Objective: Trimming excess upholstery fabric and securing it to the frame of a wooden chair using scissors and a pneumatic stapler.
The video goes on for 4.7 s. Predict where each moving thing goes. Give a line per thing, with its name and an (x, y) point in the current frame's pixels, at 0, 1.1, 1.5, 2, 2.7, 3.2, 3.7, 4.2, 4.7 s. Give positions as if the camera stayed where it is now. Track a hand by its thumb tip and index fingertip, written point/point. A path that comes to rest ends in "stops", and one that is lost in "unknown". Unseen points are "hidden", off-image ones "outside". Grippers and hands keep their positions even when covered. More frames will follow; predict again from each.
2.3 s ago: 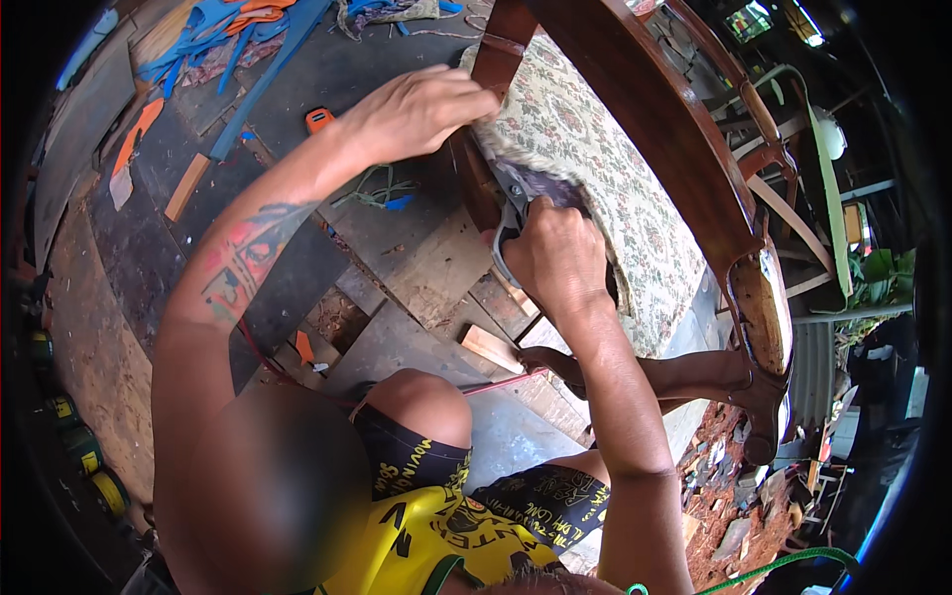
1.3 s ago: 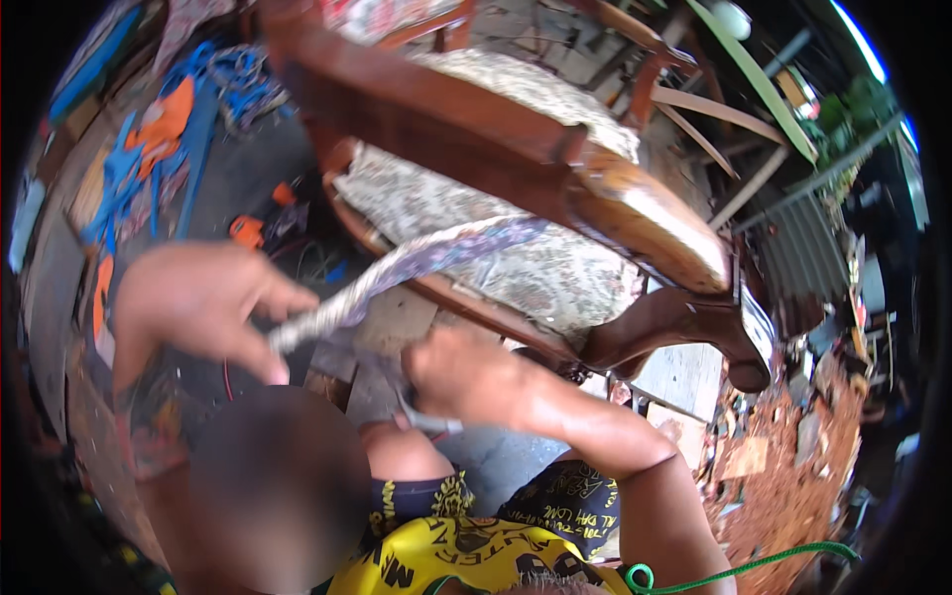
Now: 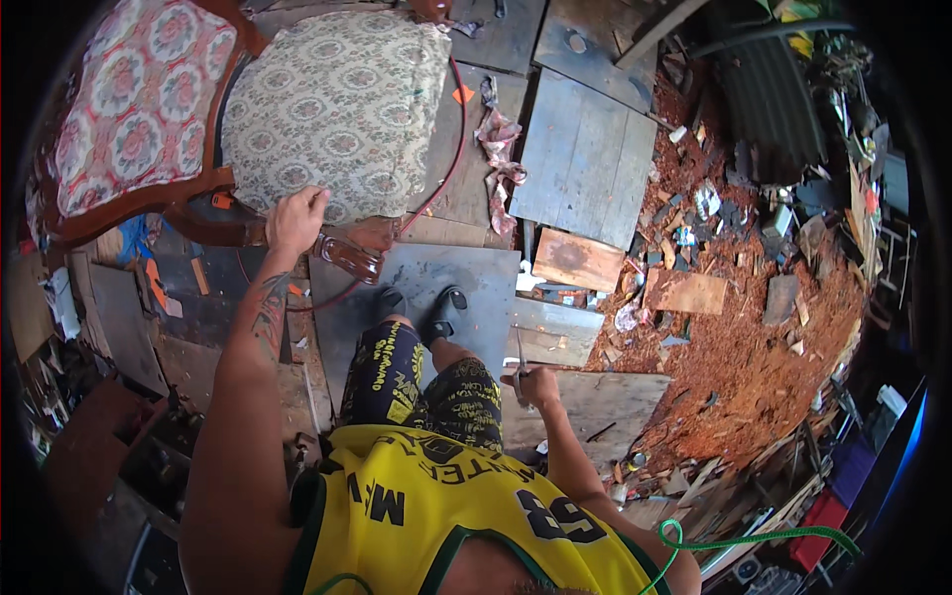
large metal scissors: (522, 369) (540, 142) (564, 72) (520, 53) (512, 71) (507, 83) (502, 73) (501, 81) hidden
left hand: (330, 192)/(324, 195) (343, 217)/(339, 219) (335, 233)/(328, 236) (358, 138)/(355, 141) (492, 27)/(499, 36) (487, 33)/(496, 36) (459, 60)/(444, 59) (444, 68)/(439, 67) (456, 57)/(444, 53)
right hand: (504, 377)/(526, 388) (530, 161)/(560, 159) (555, 81)/(574, 78) (534, 64)/(538, 51) (506, 92)/(504, 88) (503, 97)/(501, 94) (518, 82)/(516, 81) (533, 84)/(526, 80) (535, 76)/(527, 67)

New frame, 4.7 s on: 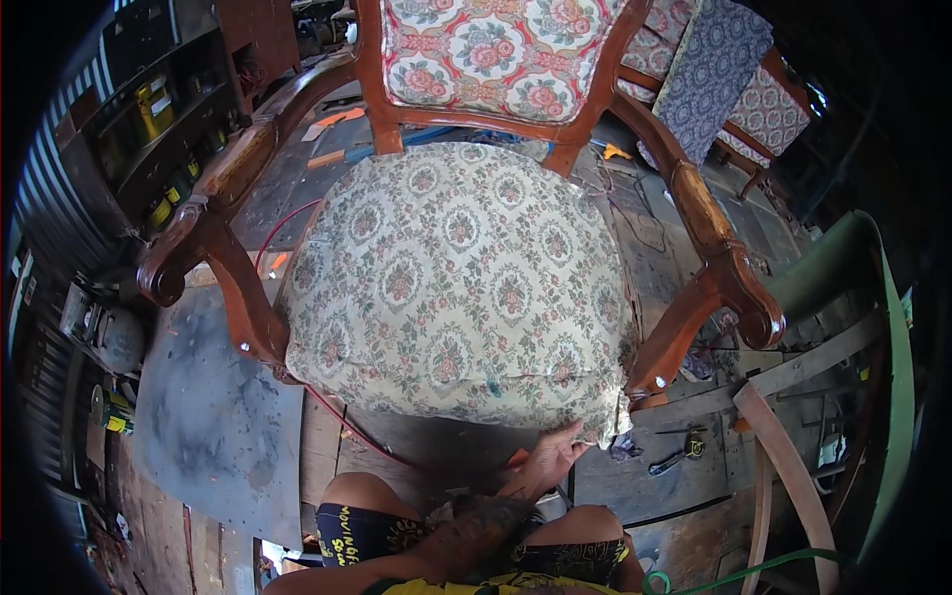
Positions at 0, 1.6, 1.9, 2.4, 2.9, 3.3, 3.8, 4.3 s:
large metal scissors: hidden (511, 284) (471, 268) stops
left hand: (576, 423)/(579, 406) (390, 273)/(363, 252) (410, 285)/(382, 256) (415, 289)/(386, 258) (409, 296)/(380, 267) (411, 299)/(381, 270) (388, 158)/(367, 147) outside
right hand: (575, 531)/(586, 515) (497, 330)/(532, 284) (485, 306)/(499, 272) (466, 124)/(520, 74) outside outside outside outside

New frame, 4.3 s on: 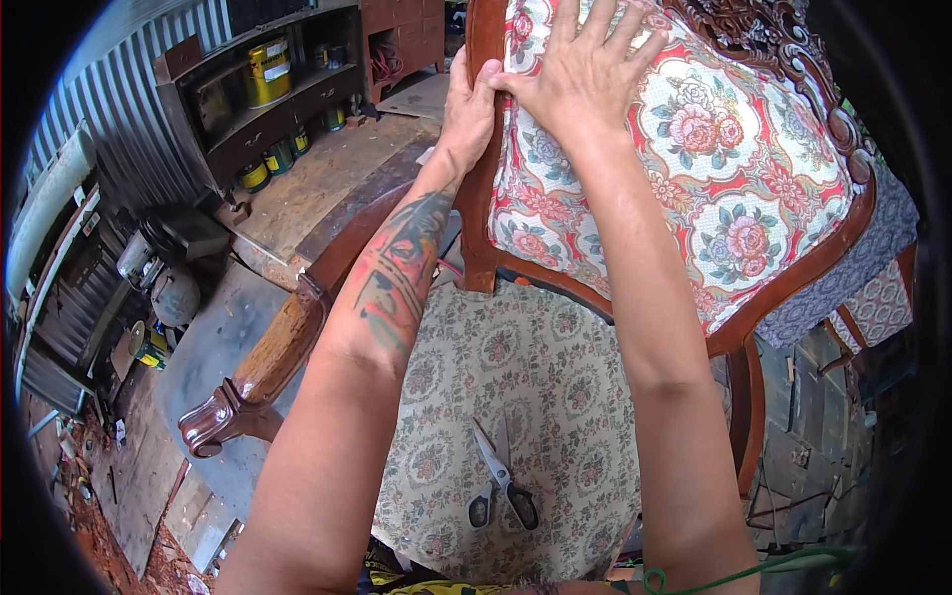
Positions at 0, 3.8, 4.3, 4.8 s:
left hand: (494, 61)/(475, 43) (538, 57)/(453, 45) (502, 68)/(464, 51) (508, 98)/(459, 67)

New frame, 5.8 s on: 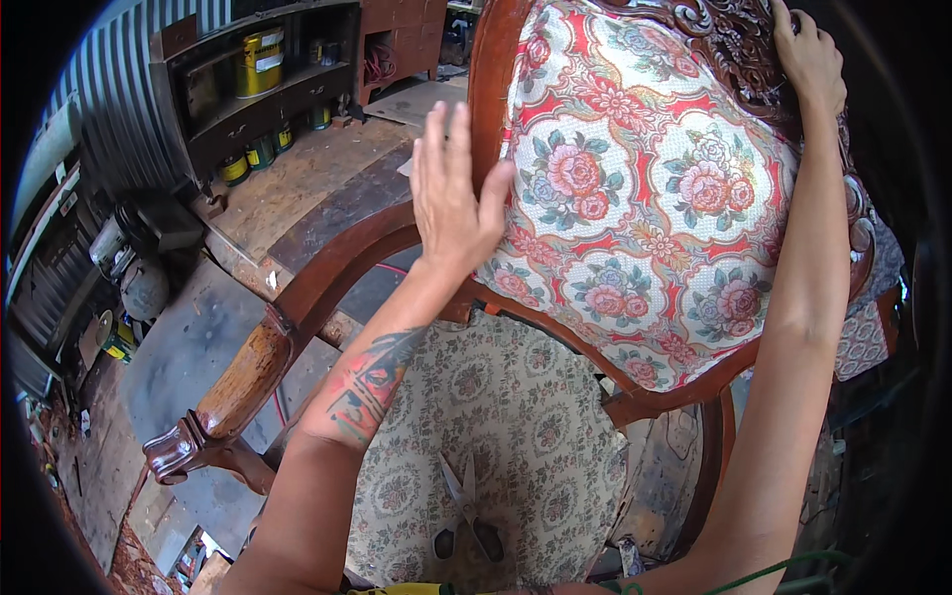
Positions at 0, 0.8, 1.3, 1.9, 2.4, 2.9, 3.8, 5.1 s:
left hand: (525, 178)/(473, 113) (646, 150)/(565, 24) (630, 137)/(543, 44) (661, 86)/(628, 14) (594, 215)/(530, 144) (422, 416)/(396, 373) (360, 419)/(346, 384) (383, 420)/(368, 385)
right hand: (782, 0)/(804, 21) (784, 4)/(804, 24) (780, 5)/(801, 24) (783, 8)/(802, 28) (777, 9)/(802, 21) (541, 34)/(606, 17) (710, 139)/(749, 116) (436, 540)/(480, 524)

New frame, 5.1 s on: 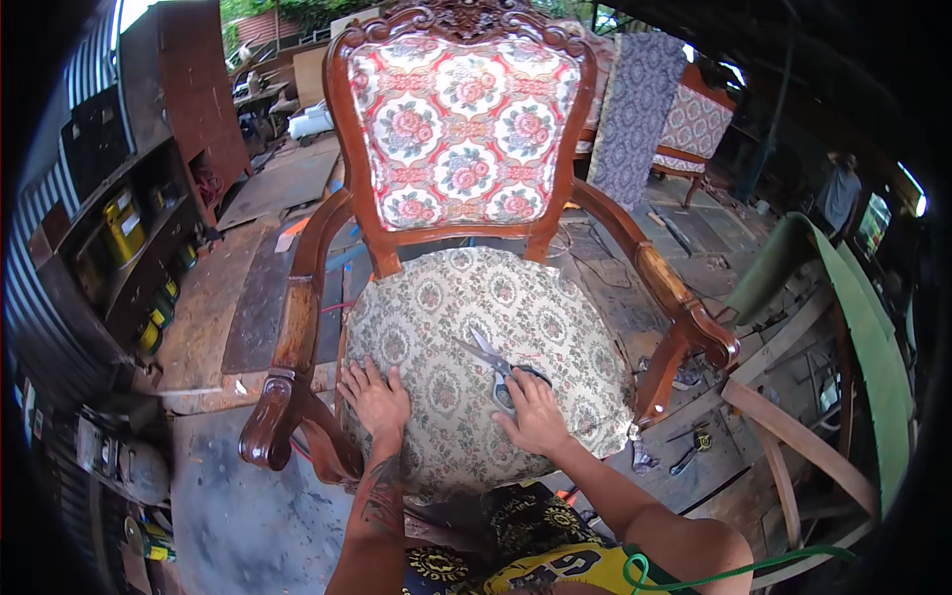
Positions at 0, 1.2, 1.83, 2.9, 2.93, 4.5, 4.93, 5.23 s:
large metal scissors: (500, 364) (505, 386) (504, 387) (529, 400) (529, 404) (660, 450) (662, 458) (661, 444)
cream floral seat fabric: (479, 364) (479, 364) (479, 364) (479, 364) (479, 364) (464, 363) (476, 388) (472, 394)
left hand: (390, 369)/(362, 360) (388, 387)/(372, 375) (439, 432)/(457, 416) outside outside (569, 383)/(562, 384) (583, 458)/(584, 456) (586, 473)/(584, 463)
right hand: (495, 416)/(511, 379) (506, 414)/(510, 396) (520, 408)/(518, 391) (530, 408)/(519, 381) (533, 408)/(523, 385) (651, 486)/(662, 457) (663, 485)/(652, 480) (665, 466)/(656, 463)

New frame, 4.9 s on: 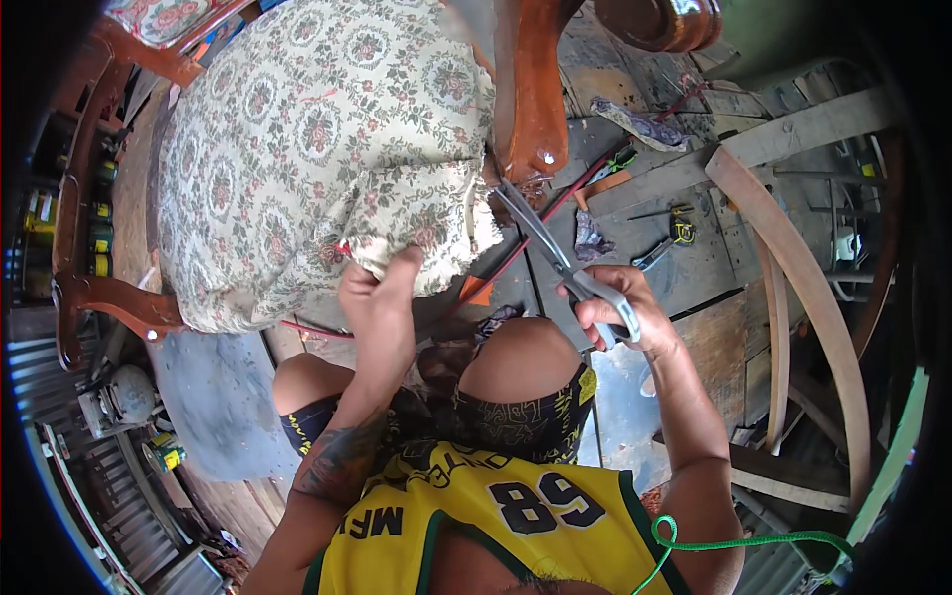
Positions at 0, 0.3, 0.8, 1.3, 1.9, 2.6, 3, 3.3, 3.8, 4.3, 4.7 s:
large metal scissors: (562, 265) (562, 237) (570, 224) (576, 225) (563, 216) (561, 220) (561, 213) (567, 215) (561, 209) (555, 209) (550, 210)
cream floral seat fabric: (324, 156) (327, 164) (337, 181) (336, 185) (333, 184) (337, 189) (332, 183) stops
left hand: (405, 251)/(408, 247) (434, 273)/(433, 255) (478, 289)/(480, 271) (470, 286)/(465, 266) (484, 237)/(468, 217) (469, 241)/(457, 221) (461, 256)/(451, 232) (462, 257)/(450, 236) (457, 257)/(451, 236) (443, 271)/(442, 251) (436, 279)/(436, 263)
right hand: (571, 315)/(566, 294) (576, 279)/(570, 265) (574, 264)/(587, 253) (588, 266)/(598, 253) (582, 253)/(583, 244) (581, 257)/(581, 249) (592, 251)/(583, 242) (605, 249)/(593, 244) (588, 250)/(581, 236) (597, 236)/(579, 236) (582, 248)/(573, 235)

